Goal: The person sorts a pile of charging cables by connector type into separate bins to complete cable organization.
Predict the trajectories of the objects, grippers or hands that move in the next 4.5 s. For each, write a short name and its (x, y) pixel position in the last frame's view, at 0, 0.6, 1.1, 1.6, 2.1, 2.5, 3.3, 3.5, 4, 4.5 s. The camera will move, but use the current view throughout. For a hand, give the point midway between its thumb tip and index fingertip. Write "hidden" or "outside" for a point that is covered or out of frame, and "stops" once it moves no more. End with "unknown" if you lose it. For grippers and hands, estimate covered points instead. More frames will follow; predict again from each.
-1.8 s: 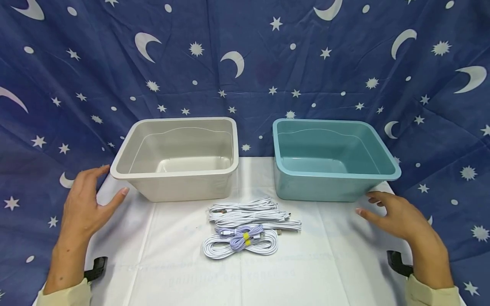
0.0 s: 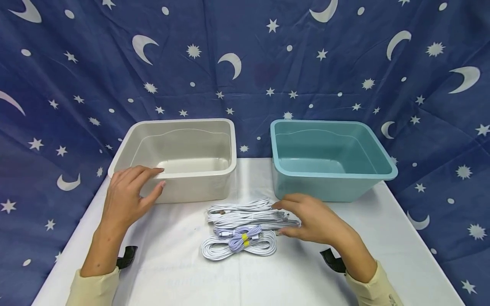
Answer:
small purple cable with yellow tie: (245, 235) (245, 235) (244, 236) (244, 236) (241, 230) (234, 220) (230, 190) (229, 181) (226, 171) (222, 165)
right hand: (275, 221) (250, 230) (242, 235) (245, 233) (242, 229) (235, 218) (229, 190) (229, 182) (224, 170) (224, 165)

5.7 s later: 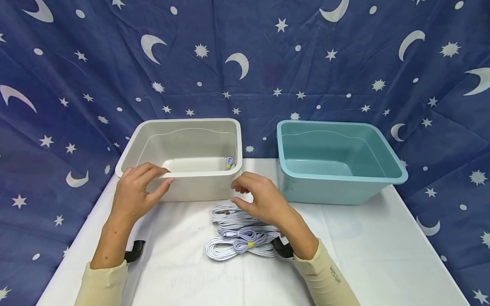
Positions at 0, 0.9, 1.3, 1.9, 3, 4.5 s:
small purple cable bundle: (240, 234) (236, 233) (234, 233) (234, 233) (231, 228) (215, 177)
right hand: (232, 195) (240, 229) (239, 229) (239, 226) (234, 226) (219, 175)

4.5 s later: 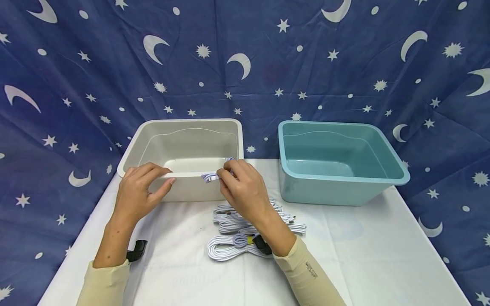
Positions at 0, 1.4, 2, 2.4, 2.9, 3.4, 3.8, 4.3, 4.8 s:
small purple cable with yellow tie: (247, 241) (247, 241) (247, 241) (247, 241) (246, 242) (245, 243) (246, 243) (242, 236) (234, 221)
right hand: (220, 175) (218, 175) (227, 187) (229, 202) (244, 233) (248, 233) (248, 233) (244, 227) (239, 215)

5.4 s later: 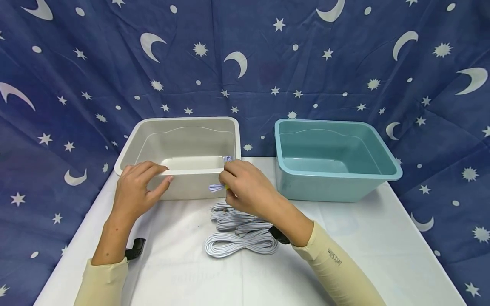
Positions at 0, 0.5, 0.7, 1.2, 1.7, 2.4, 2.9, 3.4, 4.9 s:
small purple cable with yellow tie: (223, 187) (216, 172) (214, 169) (212, 165) hidden hidden hidden hidden hidden
left hand: (169, 175) (169, 175) (169, 174) (169, 175) (169, 175) (169, 175) (169, 175) (170, 173) (238, 166)
right hand: (229, 186) (220, 171) (217, 166) (215, 165) (220, 174) (236, 188) (248, 195) (258, 202) (264, 213)

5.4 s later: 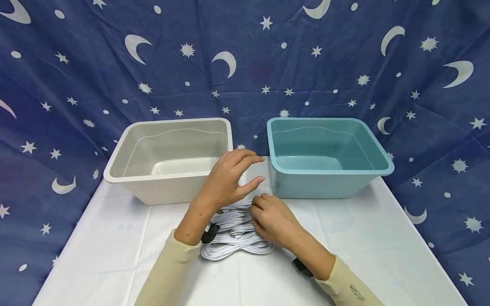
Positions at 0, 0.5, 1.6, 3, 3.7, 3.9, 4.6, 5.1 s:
coiled white cable: (247, 219) (247, 218) (250, 219) (284, 207) (301, 195) (307, 191) (326, 173) (328, 165)
left hand: (261, 170) (280, 168) stops
right hand: (253, 215) (252, 216) (251, 214) (280, 208) (299, 198) (307, 193) (324, 174) (327, 166)

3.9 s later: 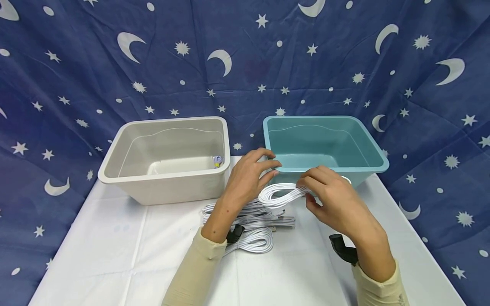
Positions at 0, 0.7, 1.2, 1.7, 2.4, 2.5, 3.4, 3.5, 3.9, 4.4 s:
coiled white cable: (304, 190) (322, 172) (324, 163) (321, 160) hidden hidden (323, 167) stops
right hand: (303, 192) (320, 172) (323, 164) (322, 162) (310, 172) (306, 174) (267, 211) (266, 214) (259, 221) (256, 225)

